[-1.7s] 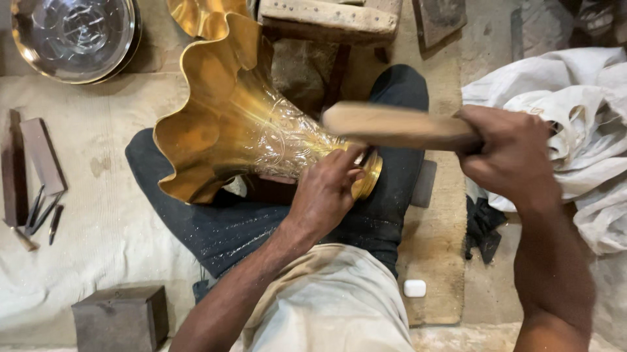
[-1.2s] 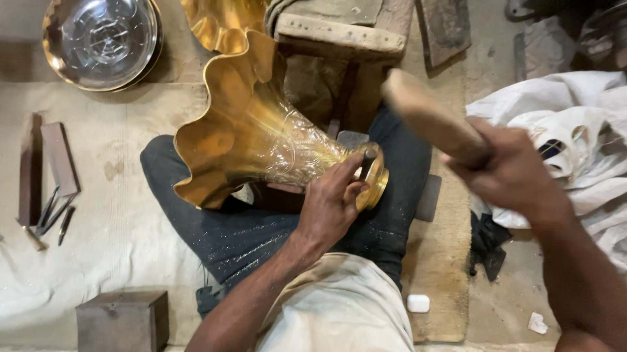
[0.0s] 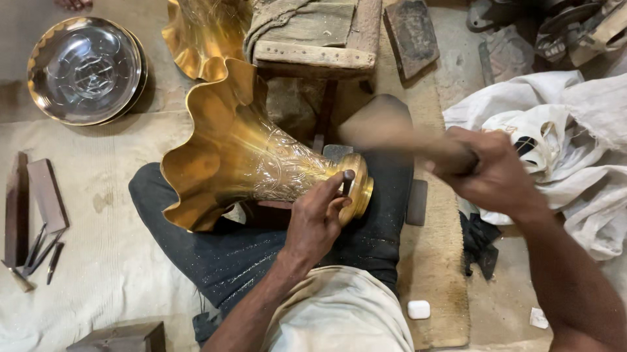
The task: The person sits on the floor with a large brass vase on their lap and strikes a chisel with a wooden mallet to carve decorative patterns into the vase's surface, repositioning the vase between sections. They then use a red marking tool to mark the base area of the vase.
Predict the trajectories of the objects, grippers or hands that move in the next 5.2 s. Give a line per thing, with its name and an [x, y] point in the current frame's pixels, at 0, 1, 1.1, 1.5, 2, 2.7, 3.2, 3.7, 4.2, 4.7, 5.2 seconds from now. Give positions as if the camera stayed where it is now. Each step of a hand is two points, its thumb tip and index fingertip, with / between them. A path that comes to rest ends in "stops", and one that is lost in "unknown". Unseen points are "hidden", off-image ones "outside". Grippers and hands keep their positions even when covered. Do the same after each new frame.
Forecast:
wooden mallet stick: [411, 143] [457, 126] [390, 183] [397, 165] [383, 186] [380, 192] [373, 209] [365, 218] [370, 248] [397, 266] [366, 246]
dark metal chisel with red tip: [347, 184] [348, 194] [347, 195] [342, 199] [342, 204] hidden hidden hidden [329, 215] [331, 222] [283, 231]
left hand: [335, 203]/[349, 171] [331, 208]/[346, 183] [332, 211]/[348, 188] [332, 213]/[342, 191] [333, 214]/[343, 196] [331, 222]/[334, 204] [331, 227]/[341, 218] [325, 230]/[336, 221] [331, 224]/[331, 210] [324, 231]/[334, 215] [340, 252]/[333, 220]
right hand: [430, 171]/[429, 162] [425, 183]/[436, 180] [437, 183]/[441, 177] [438, 196]/[431, 186] [441, 189]/[442, 184] [442, 204]/[437, 184] [443, 201]/[445, 193] [446, 211]/[440, 194] [425, 228]/[417, 211] [412, 233]/[422, 214] [442, 231]/[435, 206]

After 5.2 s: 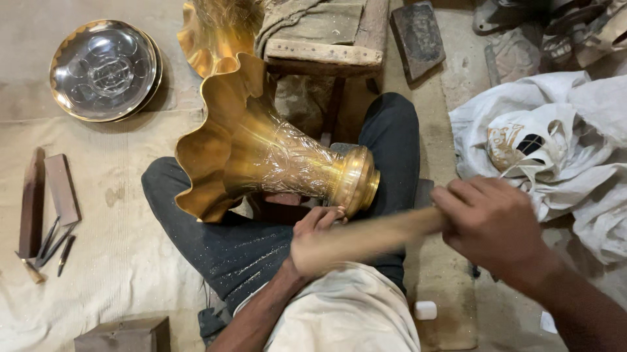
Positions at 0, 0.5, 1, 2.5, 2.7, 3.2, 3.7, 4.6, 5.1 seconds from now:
wooden mallet stick: [372, 238] [374, 228] [423, 169] [422, 111] [416, 107] [398, 121] [398, 117] [423, 83] [398, 106]
dark metal chisel with red tip: [291, 221] [235, 228] [169, 236] [349, 138] [358, 137] [363, 139] [363, 141] [365, 140] [371, 143]
left hand: [346, 245]/[339, 213] [337, 228]/[341, 214] [198, 221]/[188, 216] [359, 158]/[354, 140] [360, 160]/[355, 128] [350, 156]/[361, 124] [356, 155]/[361, 126] [357, 163]/[358, 134] [359, 164]/[367, 132]
right hand: [448, 222]/[441, 197] [444, 217]/[446, 200] [400, 217]/[408, 217] [433, 157]/[450, 130] [437, 148]/[455, 119] [460, 136]/[458, 118] [453, 136]/[448, 110] [451, 135]/[441, 111] [458, 143]/[445, 121]

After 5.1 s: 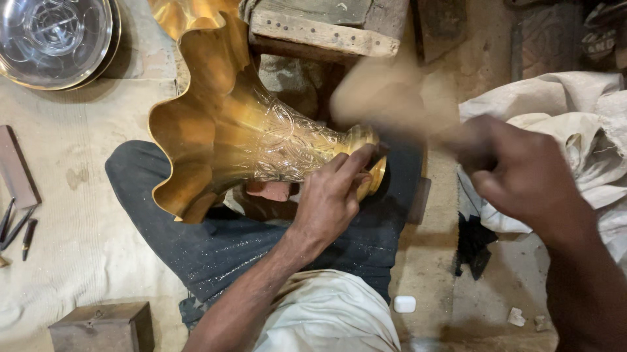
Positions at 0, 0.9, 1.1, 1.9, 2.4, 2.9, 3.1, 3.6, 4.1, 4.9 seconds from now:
wooden mallet stick: [411, 112] [426, 122] [409, 136] [449, 111] [457, 117] [438, 127] [425, 151] [433, 153] [401, 167] [416, 154]
dark metal chisel with red tip: [375, 157] [367, 161] [366, 162] [362, 165] [367, 167] [365, 173] [361, 175] [367, 178] [360, 178] [350, 179]
left hand: [358, 179]/[371, 146] [357, 182]/[365, 150] [353, 183]/[366, 150] [350, 182]/[358, 153] [347, 189]/[367, 158] [353, 187]/[362, 164] [347, 192]/[357, 164] [341, 196]/[364, 172] [336, 197]/[356, 171] [344, 189]/[352, 172]
right hand: [475, 168]/[464, 140] [465, 168]/[458, 137] [475, 165]/[465, 128] [449, 162]/[457, 146] [451, 167]/[462, 152] [449, 175]/[455, 155] [454, 181]/[455, 151] [452, 174]/[460, 142] [464, 155]/[459, 136] [458, 153]/[467, 125]

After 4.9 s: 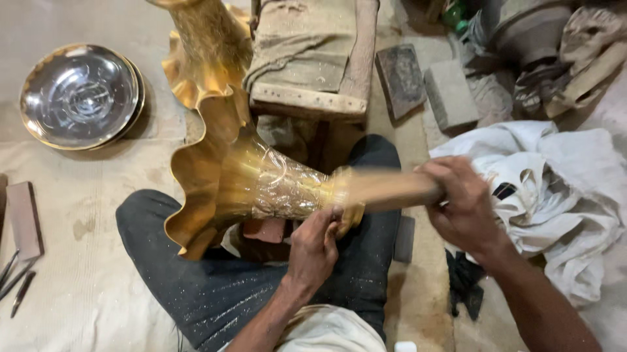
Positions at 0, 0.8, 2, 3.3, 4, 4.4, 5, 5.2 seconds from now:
wooden mallet stick: [387, 190] [425, 184] [370, 217] [402, 176] [378, 115] hidden hidden hidden
dark metal chisel with red tip: [335, 215] [343, 219] hidden [105, 264] [116, 260] [119, 262] [139, 216] [152, 194]
left hand: [331, 225]/[336, 208] [324, 236]/[341, 215] [326, 240]/[333, 223] [131, 269]/[122, 265] [134, 263]/[131, 258] [139, 267]/[135, 261] [157, 225]/[161, 219] [160, 207]/[174, 204]
right hand: [421, 188]/[421, 164] [420, 195]/[436, 174] [410, 198]/[416, 190] [391, 157]/[394, 136] [370, 113]/[371, 100] [377, 128]/[373, 124] [370, 159]/[352, 161] [363, 148]/[336, 156]

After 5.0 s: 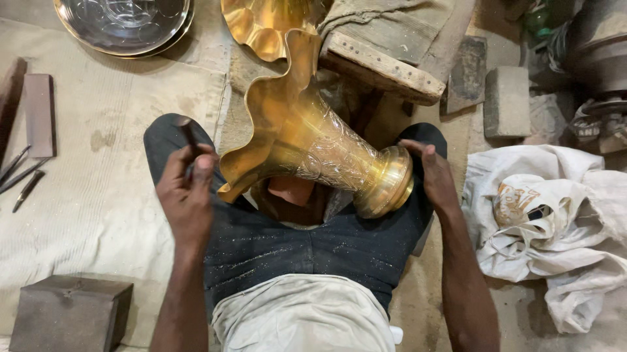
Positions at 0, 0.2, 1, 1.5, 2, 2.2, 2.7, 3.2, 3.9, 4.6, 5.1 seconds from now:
engraved brass vase with fluted rim: [310, 137] [313, 139] [307, 153] [313, 144] [318, 133] [317, 144] [327, 150] [360, 224] [374, 203] [331, 192] [333, 187]
dark metal chisel with red tip: [191, 143] [213, 122] [187, 155] [227, 203] [361, 169] [418, 155] [446, 157] [477, 184] [426, 194] [405, 171] [386, 161]
left hand: [208, 156]/[210, 152] [221, 139]/[230, 139] [197, 169]/[210, 168] [231, 209]/[236, 199] [267, 192]/[274, 174] [213, 106]/[222, 88] [263, 85]/[286, 60] [389, 288]/[405, 212] [358, 204]/[363, 161] [337, 257]/[353, 204] [332, 193]/[361, 202]
right hand: [433, 146]/[404, 144] [429, 134]/[390, 135] [433, 147]/[399, 132] [410, 129]/[405, 114] [301, 201]/[292, 187] [408, 134]/[422, 137] [446, 139]/[428, 130] [479, 174]/[463, 162] [409, 181]/[419, 170] [397, 172]/[405, 168] [382, 167]/[382, 158]

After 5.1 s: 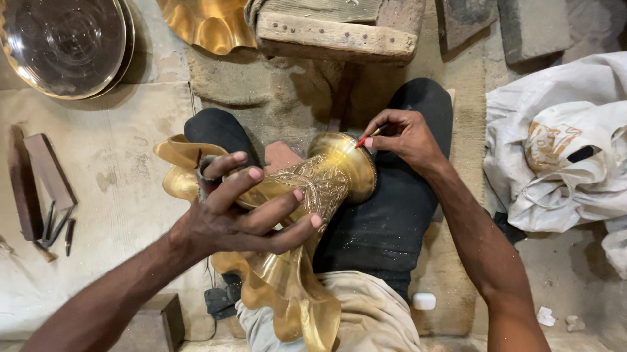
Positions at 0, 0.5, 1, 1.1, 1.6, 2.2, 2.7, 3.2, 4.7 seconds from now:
dark metal chisel with red tip: [372, 134] [366, 134] [369, 128] [369, 127] [368, 127] [364, 126] stops
left hand: [295, 207]/[315, 221] [291, 204]/[315, 220] [299, 216]/[316, 218] [299, 216]/[315, 220] [300, 225]/[316, 217] [295, 211]/[319, 211] [296, 210]/[316, 207] [305, 221]/[316, 206] [260, 160]/[212, 88]
right hand: [369, 142]/[368, 132] [364, 137]/[364, 130] [360, 139]/[365, 127] [360, 141]/[364, 128] [361, 137]/[366, 127] [360, 135]/[364, 125] [360, 137]/[363, 125] [356, 136]/[359, 126] [358, 131]/[364, 123]

